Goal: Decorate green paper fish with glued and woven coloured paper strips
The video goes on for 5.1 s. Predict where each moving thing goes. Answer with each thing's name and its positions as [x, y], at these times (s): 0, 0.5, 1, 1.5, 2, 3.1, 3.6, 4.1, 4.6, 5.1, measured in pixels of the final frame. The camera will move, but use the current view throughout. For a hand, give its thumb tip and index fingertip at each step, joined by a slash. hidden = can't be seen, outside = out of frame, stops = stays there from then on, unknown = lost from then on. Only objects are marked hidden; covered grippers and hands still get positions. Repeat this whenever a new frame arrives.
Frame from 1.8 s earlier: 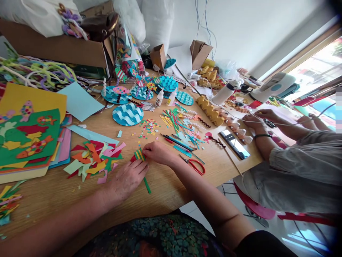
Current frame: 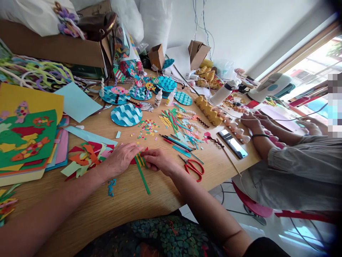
left hand: [133, 152]/[142, 149] [132, 152]/[143, 148] [131, 153]/[143, 149] [129, 153]/[142, 149] [122, 156]/[136, 153] [129, 178]/[141, 172] [130, 178]/[140, 173] [129, 178]/[140, 173] stops
right hand: [143, 158]/[139, 160] [143, 157]/[135, 156] [145, 159]/[138, 158] [151, 170]/[144, 169] [157, 180]/[153, 180] [169, 124]/[167, 124] [171, 120]/[169, 120] [169, 119]/[168, 120] [172, 117]/[170, 116] [168, 117]/[169, 116]

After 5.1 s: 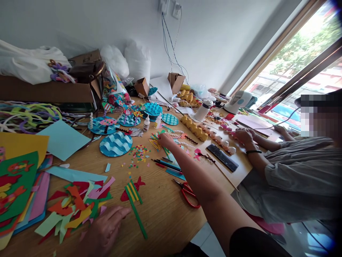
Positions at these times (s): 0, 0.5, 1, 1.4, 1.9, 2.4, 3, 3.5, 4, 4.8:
short yellow paper strip: hidden [162, 139] [149, 154] [145, 164] [144, 178] [138, 186] stops
left hand: [119, 219]/[131, 211] [122, 217]/[133, 211] [141, 163]/[140, 160] [144, 162]/[140, 168] [145, 171]/[141, 176] [137, 179]/[135, 183] [134, 180]/[133, 184] stops
right hand: [158, 139]/[159, 139] [165, 139]/[163, 140] [153, 152]/[153, 154] [151, 166]/[150, 169] [150, 180]/[146, 181] [143, 192]/[141, 195] [141, 194]/[138, 195] stops

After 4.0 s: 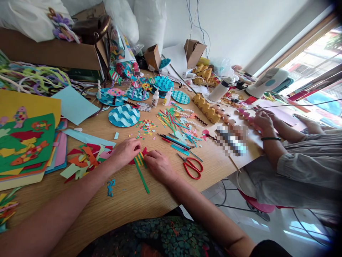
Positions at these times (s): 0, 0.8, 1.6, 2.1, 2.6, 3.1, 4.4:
left hand: [140, 149]/[139, 152] [139, 148]/[139, 151] [136, 155]/[141, 157] [139, 169]/[148, 164] [140, 170]/[146, 165] [140, 171]/[147, 166] [131, 158]/[144, 154]
right hand: [146, 161]/[143, 162] [145, 161]/[143, 162] [152, 153]/[150, 157] [144, 152]/[143, 157] [142, 148]/[141, 154] [141, 149]/[141, 154] [144, 157]/[145, 164]

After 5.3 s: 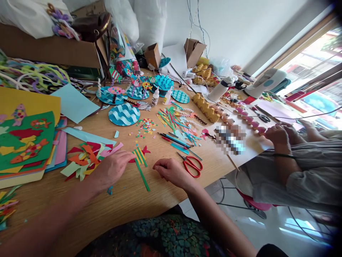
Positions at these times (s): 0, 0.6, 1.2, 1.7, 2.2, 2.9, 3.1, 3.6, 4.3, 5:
long green paper strip: [145, 181] [145, 181] [145, 179] [149, 179] [148, 166] [142, 171] [142, 171] [146, 171] [156, 164] [154, 161]
left hand: [125, 159]/[137, 157] [123, 168]/[136, 167] [136, 172]/[140, 174] [141, 169]/[142, 172] [143, 165]/[144, 168] [127, 166]/[137, 163] [127, 167]/[137, 164] [126, 168]/[137, 165] [125, 168]/[137, 166] [145, 153]/[144, 162]
right hand: [156, 168]/[153, 173] [151, 185]/[147, 182] [149, 189]/[149, 191] [154, 179]/[154, 183] [149, 171]/[147, 166] [151, 173]/[148, 175] [152, 174]/[149, 176] [153, 173]/[151, 175] [166, 167]/[164, 169] [163, 164]/[159, 166]

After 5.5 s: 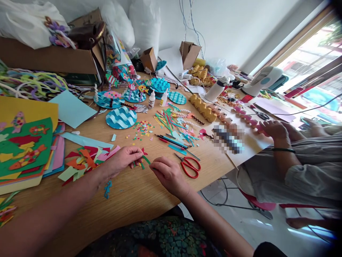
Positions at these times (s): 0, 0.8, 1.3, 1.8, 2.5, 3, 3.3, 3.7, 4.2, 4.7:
left hand: [146, 154]/[143, 161] [138, 148]/[138, 151] [138, 148]/[137, 151] [137, 148]/[137, 151] [137, 148]/[136, 151] [138, 148]/[137, 151] [137, 149]/[138, 152] [133, 156]/[136, 159] [138, 172]/[146, 166] [138, 172]/[145, 165]
right hand: [153, 168]/[149, 169] [147, 163]/[145, 165] [146, 164]/[144, 165] [146, 164]/[144, 166] [146, 164]/[144, 166] [145, 167]/[145, 168] [153, 162]/[152, 165] [151, 152]/[148, 155] [143, 151]/[140, 151] [142, 150]/[138, 150]

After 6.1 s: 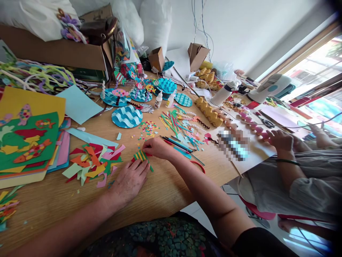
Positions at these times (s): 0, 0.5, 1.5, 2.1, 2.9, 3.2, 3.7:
left hand: [145, 174]/[149, 167] [145, 176]/[149, 167] [147, 178]/[150, 166] [146, 178]/[150, 166] [147, 185]/[151, 176] [136, 156]/[147, 153] [137, 156]/[146, 155]
right hand: [144, 151]/[143, 153] [145, 154]/[143, 156] [143, 150]/[141, 152] [145, 155]/[147, 160] [146, 156]/[149, 163] [147, 157]/[149, 163] [151, 163]/[148, 166]

